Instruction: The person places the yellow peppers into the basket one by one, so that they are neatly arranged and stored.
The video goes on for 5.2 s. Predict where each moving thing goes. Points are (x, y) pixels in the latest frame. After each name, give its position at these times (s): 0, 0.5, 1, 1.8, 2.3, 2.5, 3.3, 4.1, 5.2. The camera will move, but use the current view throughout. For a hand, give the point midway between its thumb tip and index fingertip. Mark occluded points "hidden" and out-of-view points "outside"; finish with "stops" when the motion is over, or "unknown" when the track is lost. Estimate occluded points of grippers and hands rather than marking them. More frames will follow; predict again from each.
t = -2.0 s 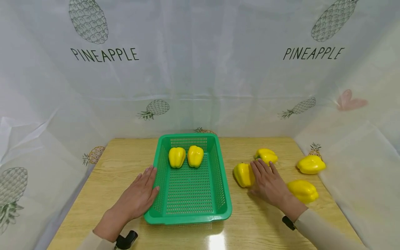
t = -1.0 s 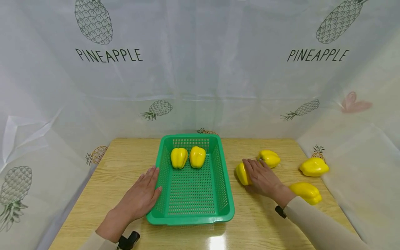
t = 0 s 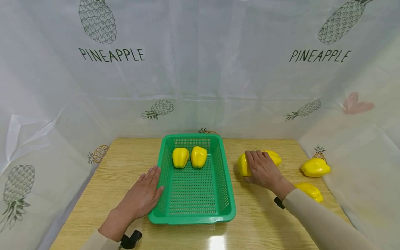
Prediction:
yellow bell pepper: (247, 165) (243, 158) (231, 147) (180, 161) (178, 178) stops
right hand: (248, 168) (244, 161) (232, 149) (180, 164) (176, 180) (176, 181) (176, 183) (174, 183) (178, 173)

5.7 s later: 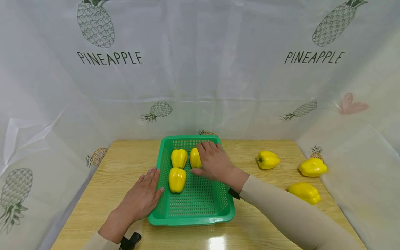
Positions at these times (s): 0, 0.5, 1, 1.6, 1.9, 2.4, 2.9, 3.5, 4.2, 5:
yellow bell pepper: (268, 160) (268, 160) (268, 160) (266, 158) (266, 159) (264, 160) (256, 163) (246, 164) stops
right hand: (195, 160) (231, 148) (258, 153) (267, 159) (268, 161) (266, 163) (261, 169) (252, 172) (247, 164) (247, 165)

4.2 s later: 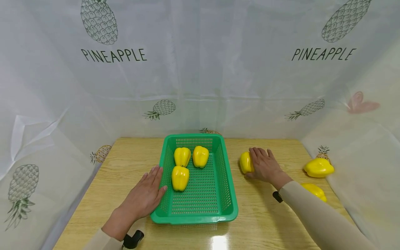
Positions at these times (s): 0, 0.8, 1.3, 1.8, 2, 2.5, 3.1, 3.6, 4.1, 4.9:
yellow bell pepper: (249, 163) (249, 161) (249, 160) (248, 158) (247, 157) (244, 148) (216, 152) (206, 164) (204, 171) (200, 179)
right hand: (251, 164) (251, 164) (251, 163) (250, 162) (249, 161) (246, 151) (218, 154) (208, 168) (206, 176) (203, 186)

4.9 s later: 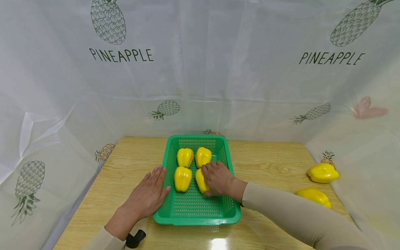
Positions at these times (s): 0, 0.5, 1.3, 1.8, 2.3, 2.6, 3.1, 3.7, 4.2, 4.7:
yellow bell pepper: (314, 199) (314, 199) (314, 199) (314, 199) (314, 199) (314, 199) (314, 199) (314, 199) (314, 199) (306, 193)
right hand: (206, 187) (206, 184) (205, 184) (205, 184) (204, 184) (204, 180) (226, 163) (275, 167) (309, 186) (305, 187)

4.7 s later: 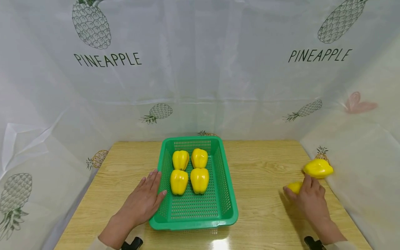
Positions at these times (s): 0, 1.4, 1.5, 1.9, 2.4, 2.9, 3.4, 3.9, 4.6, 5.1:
yellow bell pepper: (299, 192) (247, 178) (247, 178) (247, 179) (247, 178) (247, 176) (246, 169) (241, 159) (216, 165) (196, 179)
right hand: (299, 184) (256, 183) (256, 182) (252, 180) (250, 180) (250, 177) (249, 171) (243, 161) (218, 168) (197, 182)

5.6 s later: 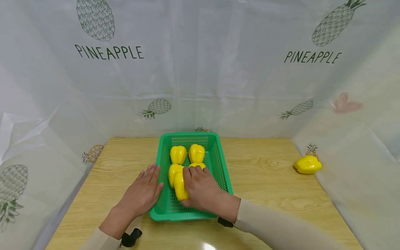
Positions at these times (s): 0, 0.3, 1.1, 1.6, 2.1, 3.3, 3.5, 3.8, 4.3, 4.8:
yellow bell pepper: (183, 186) (180, 188) (176, 196) (176, 198) stops
right hand: (183, 189) (182, 194) (173, 196) (177, 201) (182, 201) (181, 201) (181, 201) (180, 196) (183, 184) (207, 159)

